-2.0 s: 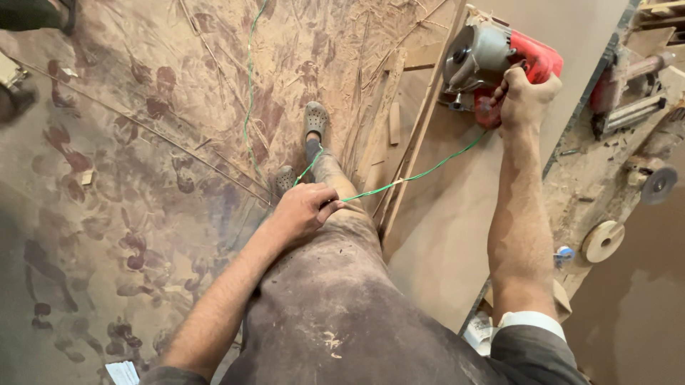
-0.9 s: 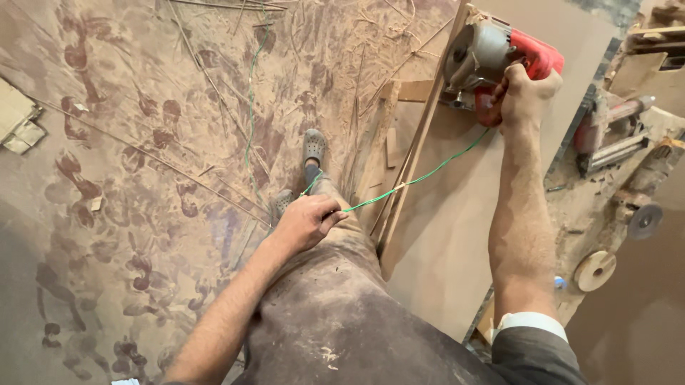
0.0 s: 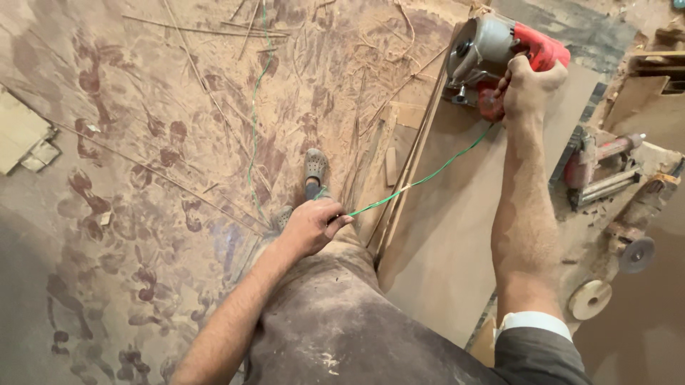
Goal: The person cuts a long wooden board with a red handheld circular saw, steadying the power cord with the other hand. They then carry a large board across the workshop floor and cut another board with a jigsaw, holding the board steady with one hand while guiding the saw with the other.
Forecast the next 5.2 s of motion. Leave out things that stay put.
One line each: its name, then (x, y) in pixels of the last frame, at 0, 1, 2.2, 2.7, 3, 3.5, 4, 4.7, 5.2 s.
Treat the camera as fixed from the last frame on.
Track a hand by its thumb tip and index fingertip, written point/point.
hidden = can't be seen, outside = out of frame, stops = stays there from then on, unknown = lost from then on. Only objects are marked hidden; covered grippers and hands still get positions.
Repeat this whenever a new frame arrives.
red handheld circular saw: (499, 53) (489, 96) (508, 59) (518, 39) (523, 30) (531, 12) (545, 69) (307, 342) (68, 309)
green power cord: (405, 189) (400, 207) (413, 187) (421, 179) (424, 175) (427, 165) (399, 178) (241, 206) (162, 145)
left hand: (350, 219)/(339, 218) (345, 225)/(338, 223) (350, 216)/(342, 215) (356, 210)/(347, 208) (359, 206)/(349, 206) (361, 196)/(355, 195) (330, 195)/(326, 192) (205, 154)/(198, 141) (159, 142)/(166, 133)
right hand: (517, 55)/(515, 61) (501, 104)/(500, 104) (532, 64)/(527, 71) (544, 43)/(538, 42) (550, 34)/(548, 15) (558, 17)/outside (567, 85)/(563, 85) (311, 363)/(300, 360) (61, 318)/(75, 311)

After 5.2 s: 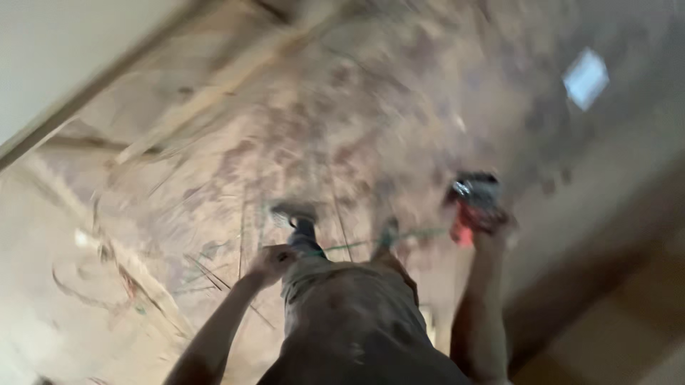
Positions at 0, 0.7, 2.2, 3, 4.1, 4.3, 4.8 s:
red handheld circular saw: (475, 205) (445, 239) (441, 259) stops
green power cord: (364, 243) (323, 316) (310, 175) stops
long wooden board with one gray patterned face: (64, 59) (64, 59) (64, 59) (64, 59) (64, 59) (64, 59) outside
left hand: (298, 258)/(293, 259) (410, 318)/(406, 310) (316, 307)/(320, 294) (164, 338)/(175, 336) (16, 112)/(11, 103) (34, 5)/outside outside
right hand: (497, 202)/(486, 198) (462, 255)/(463, 242) (350, 244)/(356, 250) (198, 197)/(209, 195) (191, 70)/(208, 77) outside outside

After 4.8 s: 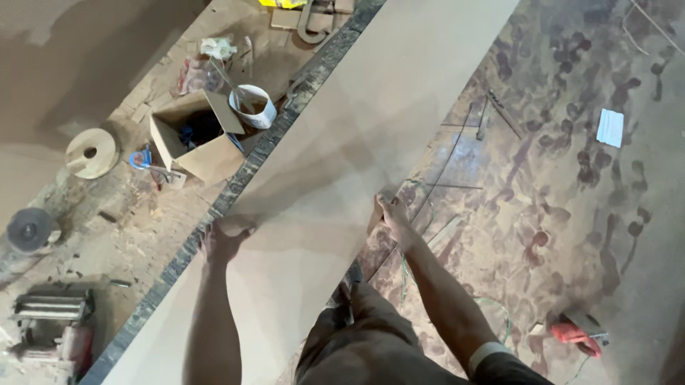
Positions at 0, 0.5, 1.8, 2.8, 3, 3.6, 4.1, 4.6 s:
long wooden board with one gray patterned face: (321, 192) (344, 160) (392, 166) (400, 238) (415, 258) (328, 229) (279, 214) (321, 237)
left hand: (259, 227)/(219, 212) (265, 187)/(249, 190) (330, 201)/(317, 219) (409, 287)/(385, 231) (418, 291)/(403, 242) (323, 277)/(310, 235) (253, 254)/(251, 220) (307, 322)/(302, 286)
right hand: (373, 185)/(382, 189) (392, 171)/(391, 176) (494, 184)/(470, 180) (527, 267)/(511, 220) (538, 262)/(521, 215) (435, 235)/(449, 192) (310, 216)/(312, 183) (390, 211)/(392, 186)

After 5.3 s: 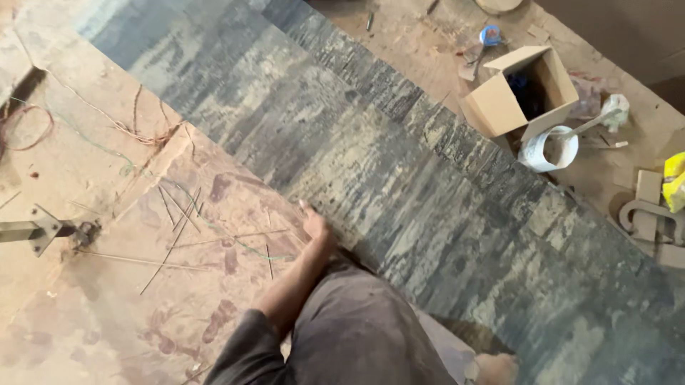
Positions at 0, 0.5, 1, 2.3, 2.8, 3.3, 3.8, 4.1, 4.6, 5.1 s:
long wooden board with one gray patterned face: (391, 214) (384, 174) (397, 171) (442, 207) stops
dusty yellow angle grinder with disc: outside outside outside outside outside outside (133, 86) (176, 151) (244, 293) outside
left hand: (300, 195)/(315, 215) (313, 182)/(291, 191) (320, 184)/(304, 182) (257, 41)/(253, 16) (262, 45)/(257, 23) (246, 51)/(250, 36) (87, 79)/(109, 58) (146, 159)/(167, 159) (216, 291)/(235, 290) outside

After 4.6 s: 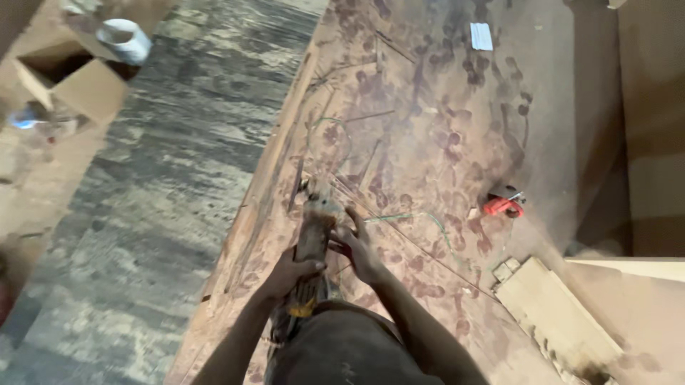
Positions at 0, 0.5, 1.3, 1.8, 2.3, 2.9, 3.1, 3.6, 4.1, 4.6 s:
dusty yellow angle grinder with disc: (314, 241) (373, 112) (368, 17) (364, 4) (361, 14) outside (360, 19) outside (356, 39) outside
left hand: (321, 266)/(322, 255) (380, 135)/(377, 125) (356, 45)/(352, 57) (304, 13)/(289, 1) (302, 16)/(290, 5) stops
right hand: (341, 229)/(346, 210) (382, 92)/(379, 88) outside outside (358, 5)/(369, 5) outside (357, 10)/(368, 10) outside (352, 30)/(364, 28) outside

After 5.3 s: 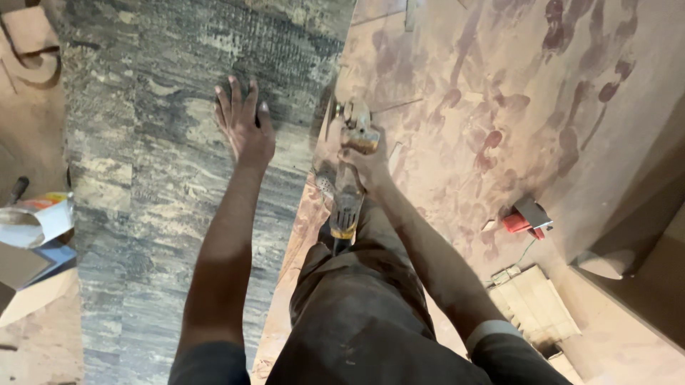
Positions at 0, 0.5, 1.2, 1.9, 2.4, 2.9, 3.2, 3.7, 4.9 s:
dusty yellow angle grinder with disc: (351, 171) (378, 112) (357, 158) (366, 121) (355, 147) (344, 206) (361, 133) (334, 217) (331, 217)
left hand: (265, 102)/(255, 75) (259, 155)/(242, 129) (258, 156)/(237, 132) (256, 155)/(235, 132) (257, 156)/(236, 133) (253, 171)/(236, 146) (246, 214)/(222, 197) (246, 208)/(225, 191) (236, 267)/(220, 253)
right hand: (344, 153)/(366, 125) (370, 89)/(374, 72) (350, 138)/(372, 112) (361, 101)/(371, 84) (348, 130)/(370, 100) (338, 193)/(358, 162) (356, 113)/(360, 97) (327, 200)/(345, 175) (324, 203)/(337, 183)

